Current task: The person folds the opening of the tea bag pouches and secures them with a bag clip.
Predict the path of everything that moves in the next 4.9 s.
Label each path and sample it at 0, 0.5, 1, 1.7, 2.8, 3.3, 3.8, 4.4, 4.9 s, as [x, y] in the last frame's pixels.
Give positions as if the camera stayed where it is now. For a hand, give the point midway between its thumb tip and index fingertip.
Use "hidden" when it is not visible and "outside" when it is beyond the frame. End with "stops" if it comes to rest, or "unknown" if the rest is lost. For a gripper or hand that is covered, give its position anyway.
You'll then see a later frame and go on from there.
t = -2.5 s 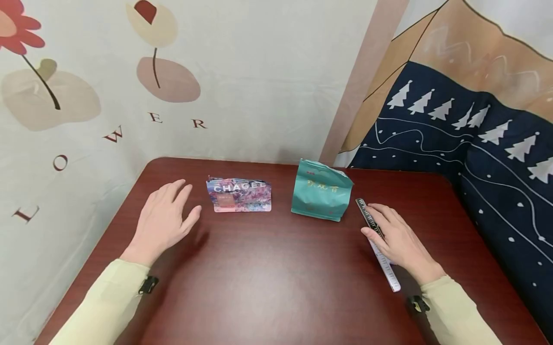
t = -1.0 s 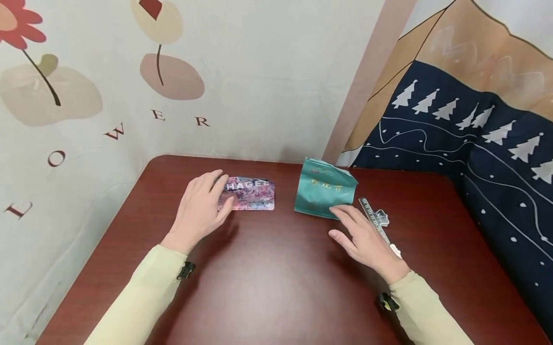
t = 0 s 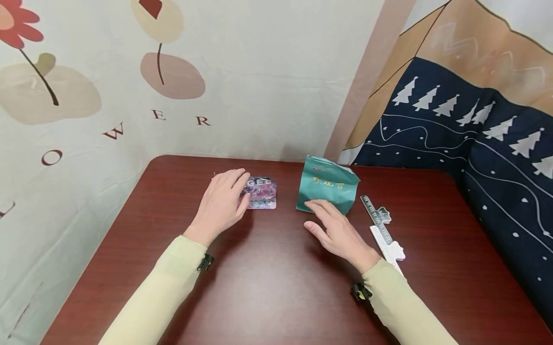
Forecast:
purple floral CHAGEE tea pouch: [251, 193] [251, 193] [251, 193] [257, 202] [260, 208] [258, 211] stops
left hand: [239, 183] [245, 184] [248, 183] [249, 189] [254, 195] [256, 195] [259, 196] [261, 199] [261, 200]
right hand: [297, 215] [287, 211] [277, 206] [269, 199] [267, 196] [264, 197] stops

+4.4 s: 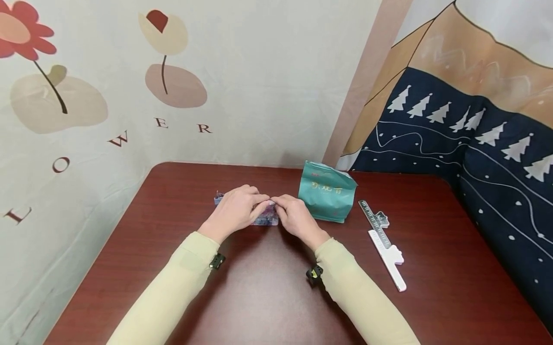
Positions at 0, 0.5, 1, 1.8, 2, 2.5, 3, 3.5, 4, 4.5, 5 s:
left hand: [262, 203] [262, 204] [257, 204] [253, 202] [252, 203] [257, 204] [256, 204] [248, 202] stops
right hand: [265, 203] [262, 203] [263, 204] [264, 206] [264, 208] [262, 208] [261, 207] [263, 208] [264, 208] [264, 209] [273, 213]

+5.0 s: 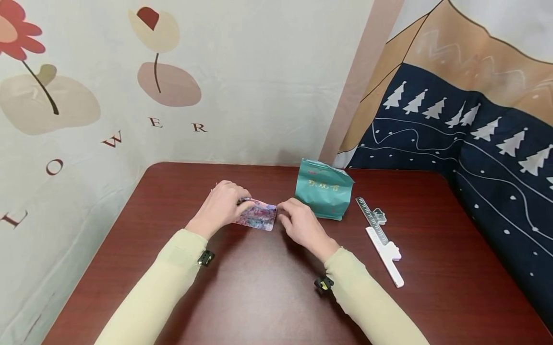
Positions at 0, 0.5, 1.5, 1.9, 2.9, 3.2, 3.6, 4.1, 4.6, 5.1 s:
right hand: [270, 212] [290, 218] [338, 225] [350, 228] [378, 240] [381, 244] [385, 249] [383, 248] [381, 248] [377, 247]

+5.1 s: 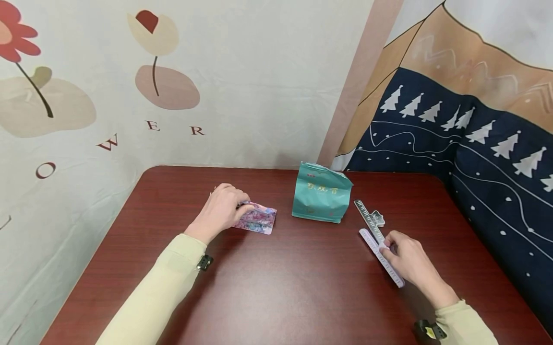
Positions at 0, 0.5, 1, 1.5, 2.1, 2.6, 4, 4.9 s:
pale lilac bag clip: [381, 257] [377, 253] [369, 249] [362, 242] [351, 236] [342, 234] [321, 225] [305, 220]
right hand: [376, 249] [370, 245] [362, 239] [354, 236] [342, 232] [333, 230] [311, 223] [295, 219]

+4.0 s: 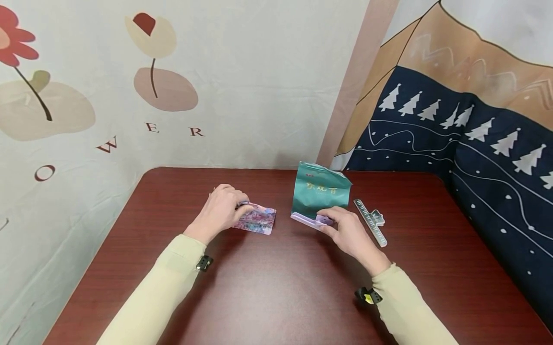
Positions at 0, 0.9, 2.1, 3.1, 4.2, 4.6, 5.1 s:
pale lilac bag clip: [317, 224] [302, 220] [292, 216] [288, 216] [283, 215] stops
right hand: [310, 223] [294, 219] [287, 213] [284, 213] [278, 213] stops

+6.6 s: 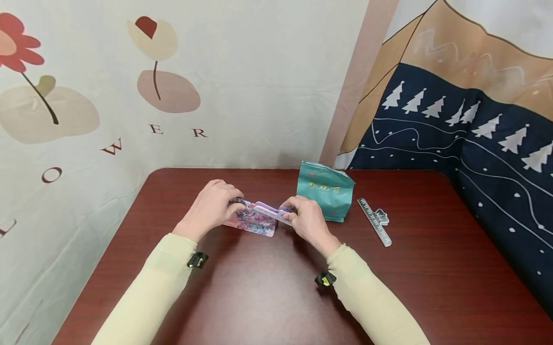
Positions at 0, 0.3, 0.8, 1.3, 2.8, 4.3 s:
pale lilac bag clip: [278, 214] [279, 214] [275, 214] [273, 212] [264, 210] [262, 208]
right hand: [274, 212] [274, 213] [272, 212] [269, 211] [262, 207] [260, 206]

